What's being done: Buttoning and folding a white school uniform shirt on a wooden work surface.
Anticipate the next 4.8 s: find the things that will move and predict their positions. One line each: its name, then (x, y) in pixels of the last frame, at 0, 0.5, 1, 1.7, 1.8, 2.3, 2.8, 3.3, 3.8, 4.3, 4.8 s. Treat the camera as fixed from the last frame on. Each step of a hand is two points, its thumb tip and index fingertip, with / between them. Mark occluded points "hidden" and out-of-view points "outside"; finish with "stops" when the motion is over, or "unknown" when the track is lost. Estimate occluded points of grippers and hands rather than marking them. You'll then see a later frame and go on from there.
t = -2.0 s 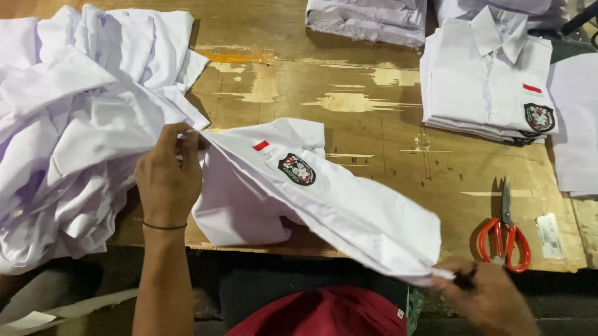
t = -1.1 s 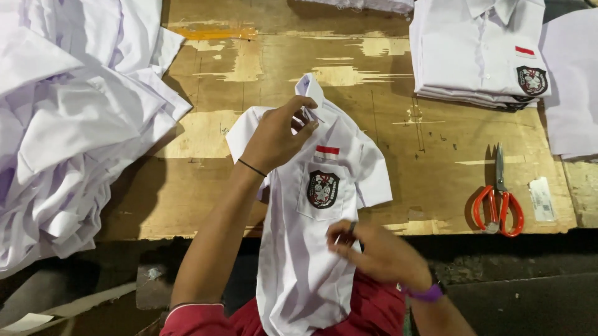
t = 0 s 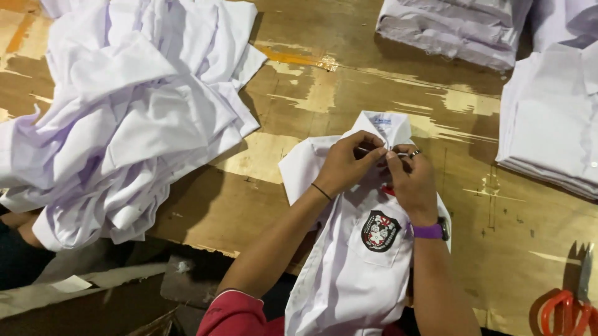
left hand: (382, 150)/(380, 144) (375, 155)/(377, 148) (381, 153)/(378, 145) (379, 156)/(375, 158) (378, 156)/(374, 158) (374, 155)/(366, 157) (363, 160)/(358, 161) (364, 168)/(357, 165) (364, 165)/(359, 161) (366, 167)/(365, 161) (365, 165)/(365, 161)
right hand: (391, 155)/(389, 153) (377, 159)/(386, 156) (381, 164)/(384, 158) (387, 166)/(389, 166) (386, 166)/(387, 165) (396, 163)/(399, 163) (409, 161)/(416, 151) (395, 160)/(394, 155) (395, 159)/(391, 159) (380, 166)/(384, 179) (378, 168)/(383, 179)

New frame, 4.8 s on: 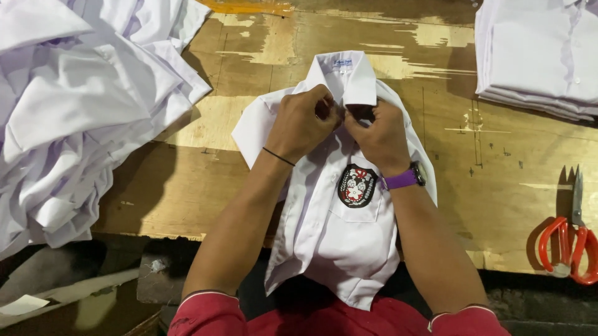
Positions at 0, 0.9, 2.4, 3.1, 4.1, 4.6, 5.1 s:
left hand: (331, 109)/(331, 104) (332, 107)/(334, 113) (334, 106)/(337, 110) (335, 110)/(339, 114) (332, 106)/(334, 105) (332, 109)/(333, 110) (335, 106)/(336, 114)

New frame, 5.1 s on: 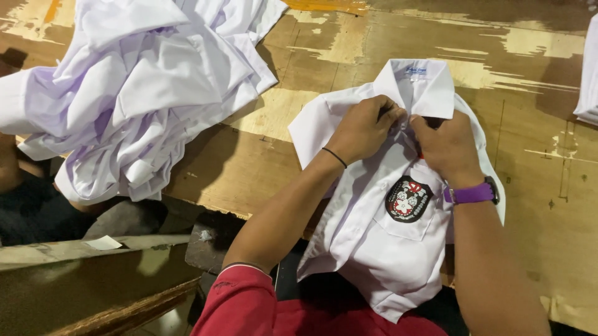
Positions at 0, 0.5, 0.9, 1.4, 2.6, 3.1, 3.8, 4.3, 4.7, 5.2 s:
left hand: (397, 110)/(397, 119) (394, 107)/(395, 114) (392, 110)/(398, 118) (396, 121)/(401, 115) (398, 110)/(400, 104) (405, 109)/(401, 105) (406, 110)/(404, 107) (405, 108)/(403, 106) (401, 106)/(404, 110) (401, 100)/(402, 106)
right hand: (417, 115)/(424, 129) (407, 117)/(418, 133) (406, 115)/(418, 130) (412, 113)/(417, 126) (418, 102)/(423, 128) (413, 101)/(424, 122) (415, 107)/(421, 133) (416, 107)/(419, 132) (413, 103)/(421, 121) (417, 108)/(422, 120)

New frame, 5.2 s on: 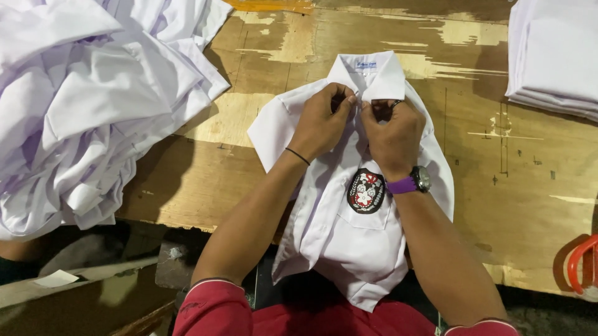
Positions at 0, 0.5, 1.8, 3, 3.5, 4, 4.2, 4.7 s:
left hand: (350, 96)/(353, 101) (349, 97)/(353, 101) (348, 100)/(351, 99) (346, 103)/(354, 103) (345, 104)/(349, 101) (341, 105)/(347, 100) stops
right hand: (367, 102)/(372, 114) (357, 103)/(366, 125) (346, 104)/(362, 120) (353, 103)/(364, 117) (362, 107)/(371, 126) (360, 103)/(365, 122) (359, 111)/(365, 121) (359, 112)/(359, 114)

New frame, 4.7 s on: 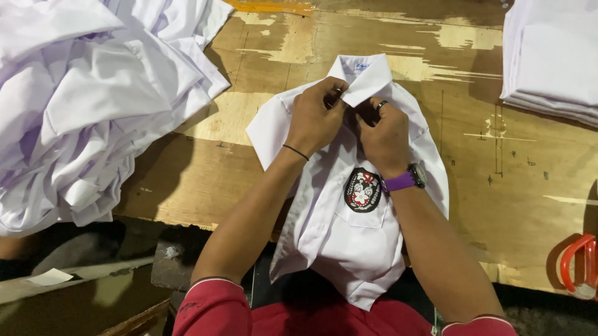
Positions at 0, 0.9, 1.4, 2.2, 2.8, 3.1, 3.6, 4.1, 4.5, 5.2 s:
left hand: (341, 101)/(348, 90) (348, 99)/(355, 92) (347, 105)/(349, 103) (342, 101)/(351, 104) (348, 107)/(358, 110) (348, 108)/(357, 112) (348, 106)/(355, 107) (347, 108)/(349, 104) (325, 109)/(358, 75) (325, 110)/(325, 117)
right hand: (359, 112)/(358, 113) (357, 104)/(363, 99) (357, 108)/(362, 106) (356, 106)/(359, 105) (357, 106)/(358, 100) (352, 108)/(355, 98) (356, 111)/(363, 88) (352, 110)/(362, 81) (354, 120)/(366, 89) (352, 117)/(345, 92)

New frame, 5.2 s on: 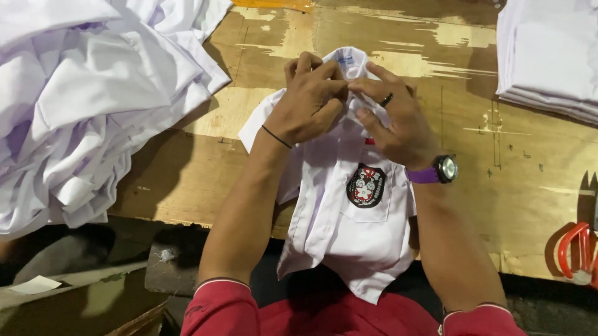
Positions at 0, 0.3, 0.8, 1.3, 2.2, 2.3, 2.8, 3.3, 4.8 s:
left hand: (335, 102)/(333, 110) (328, 100)/(325, 111) (344, 112)/(334, 114) (343, 108)/(338, 105) (329, 93)/(325, 89) (323, 95)/(328, 92) (322, 113)/(324, 106) (311, 111)/(316, 109) (290, 109)/(290, 102)
right hand: (361, 109)/(355, 84) (344, 129)/(347, 118) (346, 130)/(350, 113) (357, 124)/(352, 124) (373, 96)/(374, 89) (378, 95)/(380, 82) (373, 112)/(392, 125) (364, 127)/(362, 112) (420, 118)/(421, 115)

